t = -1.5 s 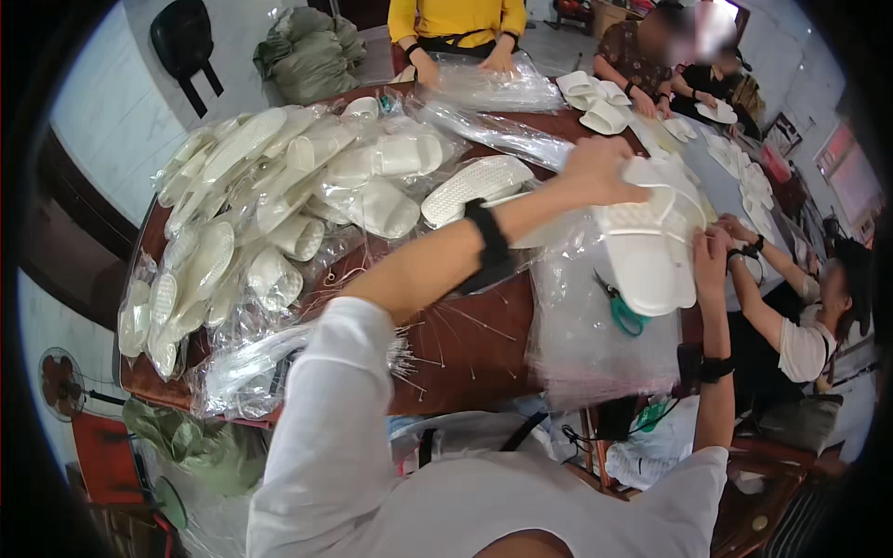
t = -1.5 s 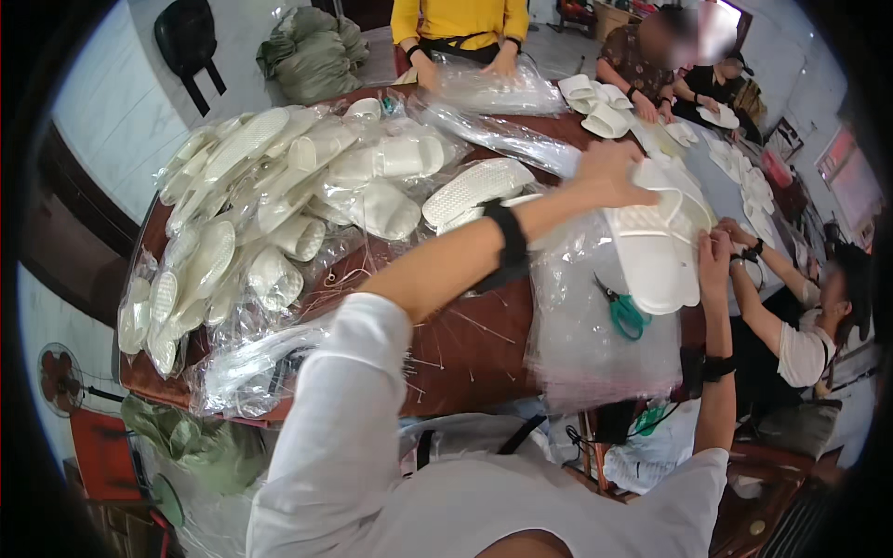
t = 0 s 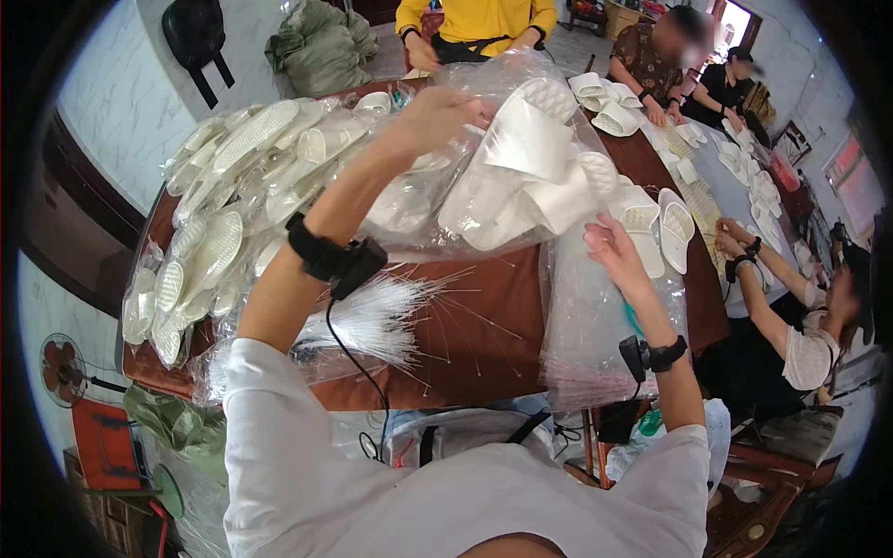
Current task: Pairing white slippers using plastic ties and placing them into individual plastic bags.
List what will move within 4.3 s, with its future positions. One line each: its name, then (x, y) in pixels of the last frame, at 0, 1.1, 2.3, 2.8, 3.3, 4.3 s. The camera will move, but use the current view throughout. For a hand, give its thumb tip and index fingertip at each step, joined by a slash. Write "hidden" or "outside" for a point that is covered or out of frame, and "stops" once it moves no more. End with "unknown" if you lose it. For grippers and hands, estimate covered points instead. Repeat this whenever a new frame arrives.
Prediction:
white slipper: (513, 146) (453, 253) stops
white slipper: (547, 204) (393, 266) stops
clear plastic bag: (495, 167) (427, 164) (623, 283) (613, 310) (622, 311) (578, 289)
teal scissors: (632, 318) (632, 318) (632, 318) (632, 318) (685, 313) (630, 300)
left hand: (480, 104)/(487, 114) (364, 83)/(380, 77) (608, 275)/(621, 243) (594, 295)/(592, 249) (599, 300)/(602, 253) (519, 259)/(508, 237)
right hand: (588, 241)/(590, 223) (558, 148)/(542, 140) (684, 251)/(679, 260) (666, 311)/(661, 304) (681, 330)/(695, 322) (641, 322)/(651, 303)

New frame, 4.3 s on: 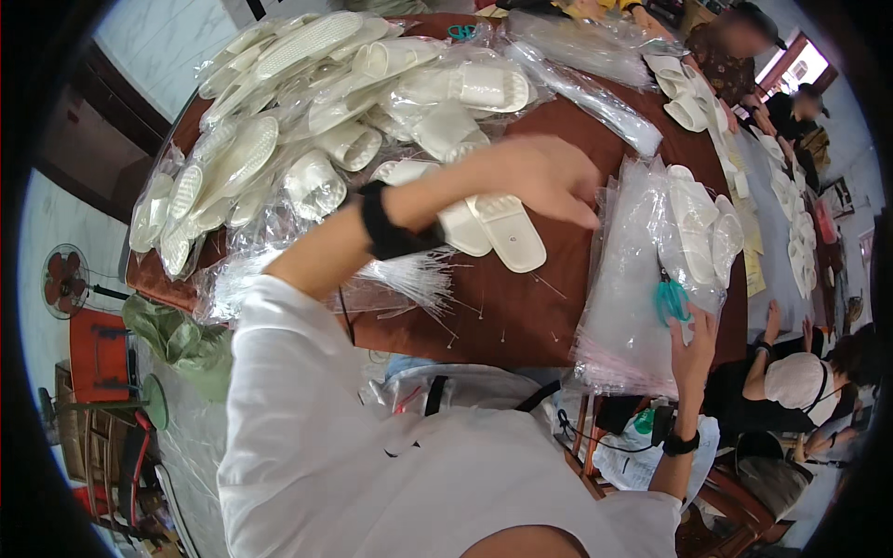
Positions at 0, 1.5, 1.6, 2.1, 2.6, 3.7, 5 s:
white slipper: (507, 226) (520, 280) (515, 287) stops
white slipper: (446, 212) (429, 285) (431, 285) stops
thin plastic tie: hidden (543, 197) (543, 197) (543, 197) (549, 198) (575, 261) (455, 249)
left hand: (588, 226)/(576, 199) (425, 281)/(433, 223) (430, 285)/(435, 224) (434, 283)/(443, 225) (422, 266)/(426, 220) (408, 163)/(423, 159) (449, 277)/(460, 279)
right hand: (676, 321)/(690, 305) (509, 351)/(551, 313) (504, 353)/(547, 318) (538, 348)/(547, 329) (570, 220)/(575, 210) (622, 299)/(625, 301) (464, 216)/(469, 214)

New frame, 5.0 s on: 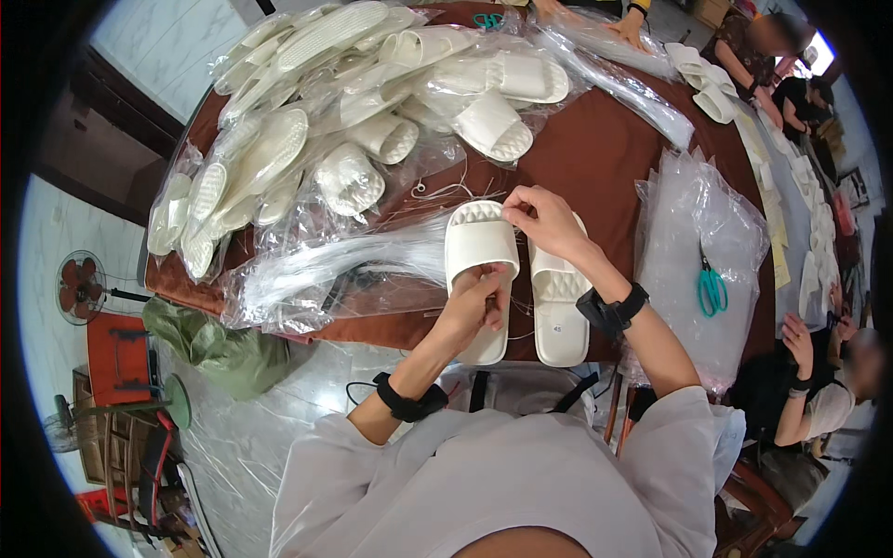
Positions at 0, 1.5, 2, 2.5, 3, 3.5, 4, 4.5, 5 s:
thin plastic tie: (500, 244) (518, 204) (543, 240) (546, 241) (545, 242) (543, 220) (538, 200) (534, 199) (533, 213)
left hand: (495, 273)/(506, 274) (510, 208)/(509, 200) (528, 220)/(531, 217) (542, 220)/(542, 226) (546, 230)/(547, 234) (539, 213)/(545, 215) (530, 198)/(535, 194) (518, 209)/(525, 209) (522, 213)/(528, 214)
right hand: (508, 210)/(512, 207) (525, 198)/(522, 192) (568, 292)/(568, 287) (558, 283)/(555, 280) (553, 271)/(551, 258) (561, 277)/(560, 258) (546, 219)/(553, 208) (551, 204)/(555, 200) (544, 215)/(551, 212)

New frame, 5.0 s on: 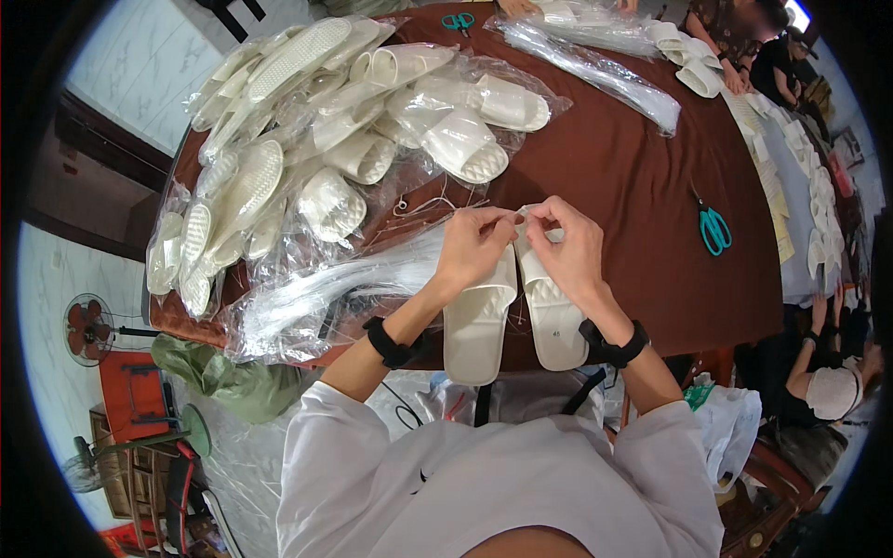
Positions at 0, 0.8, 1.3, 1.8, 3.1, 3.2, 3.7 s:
white slipper: (553, 296) (553, 296) (553, 296) (557, 254) (767, 223) stops
white slipper: (479, 303) (479, 303) (479, 303) (487, 294) (746, 225) stops
white slipper: (456, 142) (456, 142) (456, 142) (456, 142) (456, 142) (456, 142) (497, 115)
white slipper: (493, 102) (493, 102) (493, 102) (493, 102) (493, 102) (493, 102) (555, 121)
clear plastic bag: (477, 120) (477, 120) (477, 120) (477, 120) (477, 120) (477, 120) (534, 120)
left hand: (509, 221)/(516, 219) (513, 219)/(518, 228) (482, 214)/(475, 187) (424, 228)/(425, 206) (462, 178)/(463, 185) (474, 172)/(472, 180) (518, 126)/(512, 135)
right hand: (532, 221)/(538, 217) (530, 224)/(533, 220) (548, 279)/(556, 269) (505, 284)/(530, 248) (632, 180)/(626, 167) (570, 162)/(565, 157) (588, 117)/(579, 124)

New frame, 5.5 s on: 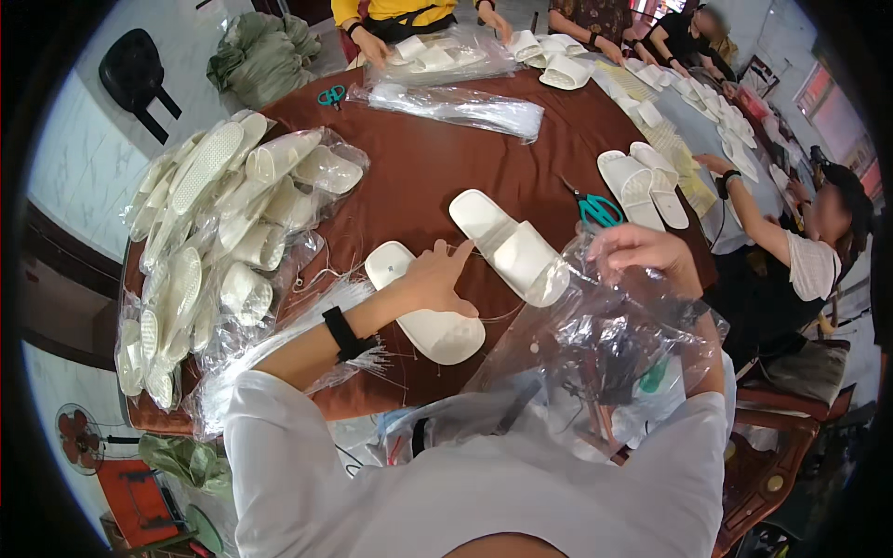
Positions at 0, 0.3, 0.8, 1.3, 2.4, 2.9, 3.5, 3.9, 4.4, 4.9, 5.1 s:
teal scissors: (594, 206) (594, 206) (594, 206) (594, 206) (633, 175) (690, 216) (576, 245) (574, 237) (569, 237) (569, 231) (559, 231)
white slipper: (426, 304) (426, 304) (426, 304) (426, 304) (426, 304) (426, 304) (426, 304) (379, 241) (400, 238) (350, 288) (361, 294)
white slipper: (509, 248) (509, 248) (462, 216) (443, 207) (443, 207) (443, 207) (443, 207) (443, 207) (440, 206) (406, 276) (409, 319)
clear plastic bag: (600, 342) (586, 346) (550, 338) (553, 316) (563, 294) (566, 286) (558, 277) (543, 264) stops
left hand: (465, 311)/(465, 238) (473, 284)/(466, 231) (458, 235)/(439, 222) (513, 309)/(515, 263) (527, 315)/(524, 271) (534, 290)/(525, 250) (511, 288)/(507, 245) (432, 264)/(412, 196) (437, 219)/(421, 200) (388, 295)/(388, 277) (385, 344)/(388, 327)
right hand: (614, 264)/(598, 260) (588, 274)/(575, 272) (535, 265)/(524, 259) (557, 214)/(546, 215) (632, 181)/(641, 170) (681, 230)/(692, 215) (586, 255)/(588, 243) (583, 246)/(585, 233) (580, 241)/(578, 229) (581, 238)/(578, 223) (561, 248)/(560, 235)

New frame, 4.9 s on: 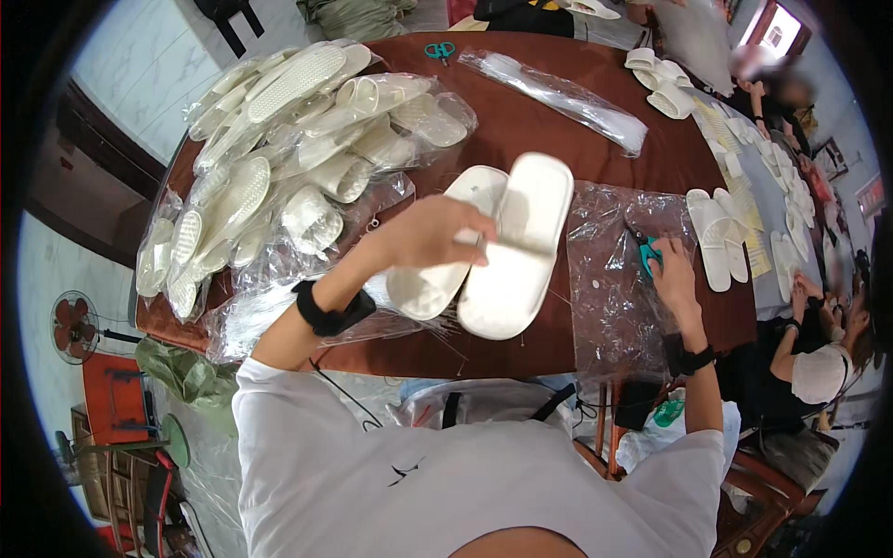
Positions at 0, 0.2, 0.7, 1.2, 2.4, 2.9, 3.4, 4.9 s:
white slipper: (444, 244) (450, 254) (464, 268) (461, 268) stops
white slipper: (516, 248) (503, 292) (493, 327) (492, 338) stops
left hand: (483, 262)/(485, 243) (463, 310)/(470, 294) (462, 331)/(473, 322) (481, 303)/(489, 290) (497, 285)/(496, 281) stops
right hand: (654, 261)/(656, 246) (642, 265)/(645, 253) (549, 284)/(549, 274) (515, 273)/(517, 266) (512, 283)/(516, 277) (511, 284)/(511, 276) (514, 286)/(514, 278) (508, 279)/(506, 274)

